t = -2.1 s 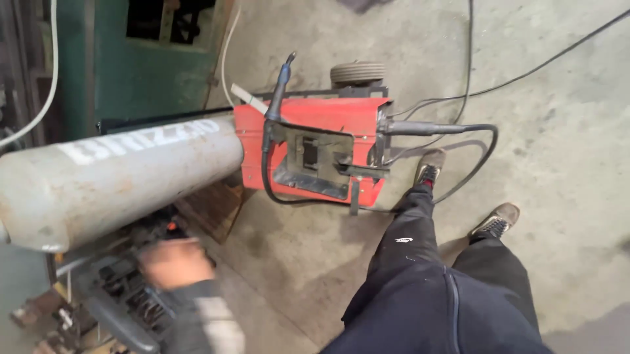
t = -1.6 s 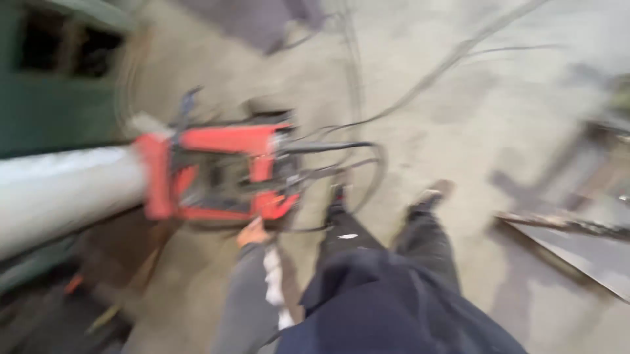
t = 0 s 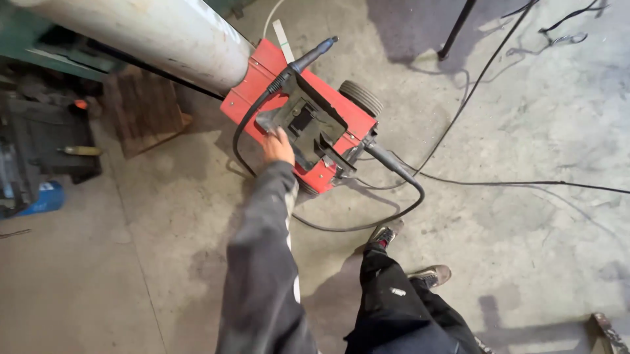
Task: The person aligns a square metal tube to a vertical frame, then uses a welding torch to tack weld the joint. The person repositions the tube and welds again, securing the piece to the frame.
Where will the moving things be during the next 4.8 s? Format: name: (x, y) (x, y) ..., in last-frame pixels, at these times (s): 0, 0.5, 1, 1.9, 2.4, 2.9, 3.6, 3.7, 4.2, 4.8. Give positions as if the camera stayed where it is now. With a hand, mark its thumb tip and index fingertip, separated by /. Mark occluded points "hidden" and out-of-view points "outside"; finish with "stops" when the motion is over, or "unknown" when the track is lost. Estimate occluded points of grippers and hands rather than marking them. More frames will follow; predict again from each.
black and blue welding torch: (306, 60) (302, 70) (329, 99) outside outside outside outside outside hidden hidden
small flat metal strip: (267, 124) (284, 149) (320, 202) outside hidden hidden outside outside outside outside
left hand: (280, 129)/(278, 134) (267, 92)/(260, 90) (302, 181)/(314, 185) outside outside outside (617, 327)/(615, 320) (610, 318)/(594, 305) (617, 336)/(596, 326) (606, 337)/(597, 324)

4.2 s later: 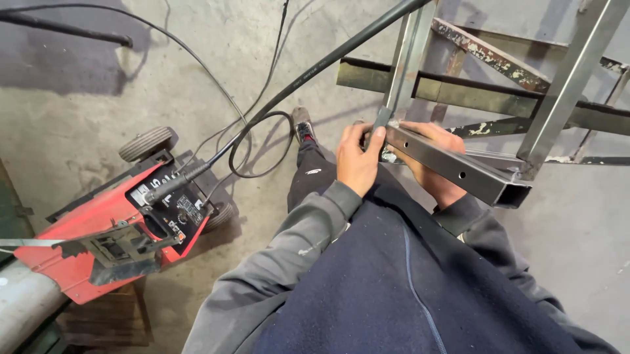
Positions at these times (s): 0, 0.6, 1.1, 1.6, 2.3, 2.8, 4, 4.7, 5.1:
square metal tube with drilled holes: (455, 166) (454, 162) (451, 161) (450, 161) (449, 161) (449, 164) (450, 163) (451, 158) (442, 178)
small flat metal strip: (379, 123) (378, 128) (377, 130) (377, 131) (377, 132) (376, 139) (379, 137) (379, 135) (369, 130)
left hand: (381, 130)/(376, 129) (380, 138)/(376, 126) (378, 151)/(379, 127) (378, 155)/(378, 127) (379, 154)/(377, 126) (386, 158)/(379, 127) (382, 160)/(381, 126) (379, 160)/(379, 125) (369, 146)/(370, 131)

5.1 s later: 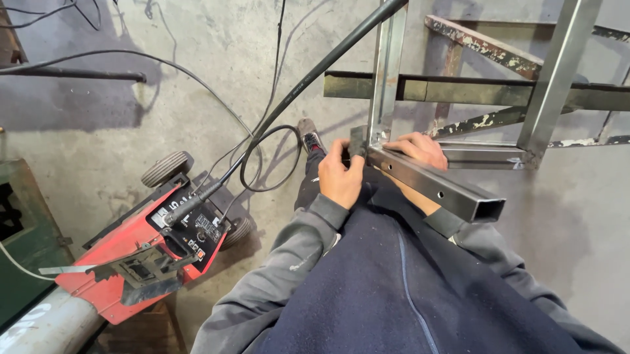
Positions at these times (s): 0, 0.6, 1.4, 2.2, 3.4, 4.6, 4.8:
square metal tube with drilled holes: (433, 183) (436, 171) (431, 173) (426, 175) (433, 175) (430, 169) (430, 169)
small flat metal strip: (357, 144) (348, 147) (350, 149) (350, 148) (335, 135) (363, 130) (363, 131)
left hand: (358, 159)/(358, 144) (372, 146)/(362, 141) (367, 145)/(363, 141) (367, 144)/(362, 138) (351, 143)/(349, 140) (367, 151)/(361, 131) (366, 150)/(360, 130)
right hand: (381, 165)/(385, 148) (378, 124)/(391, 130) (377, 124)/(388, 131) (377, 136)/(380, 127) (392, 158)/(387, 135) (381, 155)/(382, 132) (380, 155)/(383, 131)

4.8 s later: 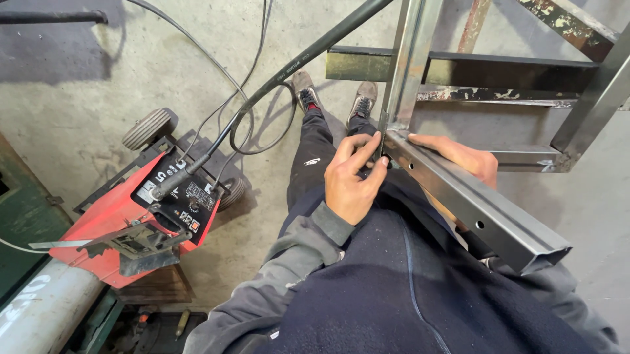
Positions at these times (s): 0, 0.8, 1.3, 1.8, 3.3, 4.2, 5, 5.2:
square metal tube with drilled holes: (470, 198) (471, 196) (471, 193) (473, 189) (468, 186) (466, 183) stops
small flat metal strip: (382, 133) (382, 134) (382, 140) (382, 141) (375, 157) (370, 157) stops
left hand: (384, 157)/(378, 132) (385, 158)/(380, 133) (385, 163)/(381, 137) (383, 165)/(380, 141) (378, 175)/(381, 127) stops
right hand: (404, 171)/(410, 142) (411, 174)/(411, 141) (409, 168)/(411, 134) (416, 149)/(414, 128) (412, 156)/(411, 131) (410, 163)/(412, 130) (406, 159)/(411, 128) (406, 158)/(412, 128)

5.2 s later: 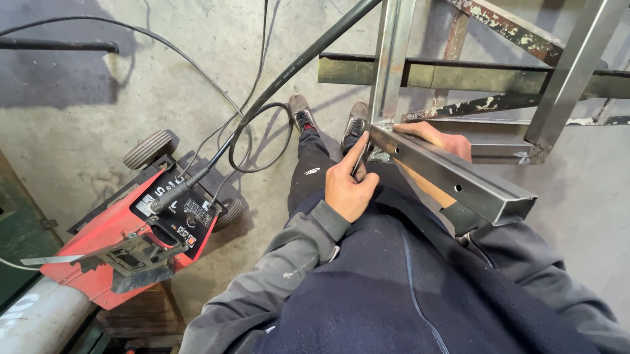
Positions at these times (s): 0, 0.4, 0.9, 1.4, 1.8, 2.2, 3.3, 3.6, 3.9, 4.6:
square metal tube with drilled holes: (449, 173) (448, 172) (450, 169) (449, 165) (447, 163) stops
left hand: (369, 179)/(369, 134) (372, 175)/(370, 127) (371, 181)/(370, 133) (371, 177)/(370, 129) (370, 170)/(370, 122) (370, 171)/(372, 123) (372, 169)/(374, 121) (372, 170)/(374, 120) (373, 177)/(372, 124) (371, 181)/(372, 130)
right hand: (395, 157)/(399, 130) (394, 154)/(399, 129) (401, 145)/(397, 123) (402, 146)/(399, 120) (400, 142)/(397, 119) stops

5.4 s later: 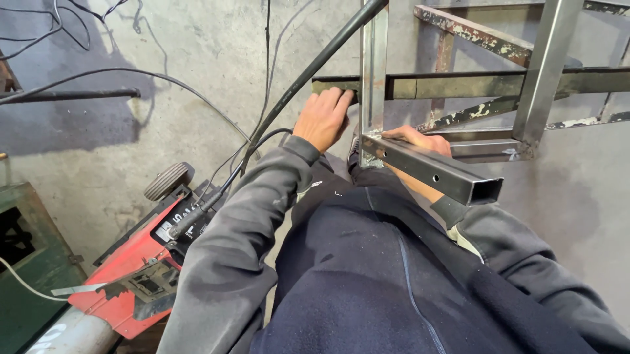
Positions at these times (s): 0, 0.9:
left hand: (346, 111)/(350, 89) (388, 36)/(394, 3)

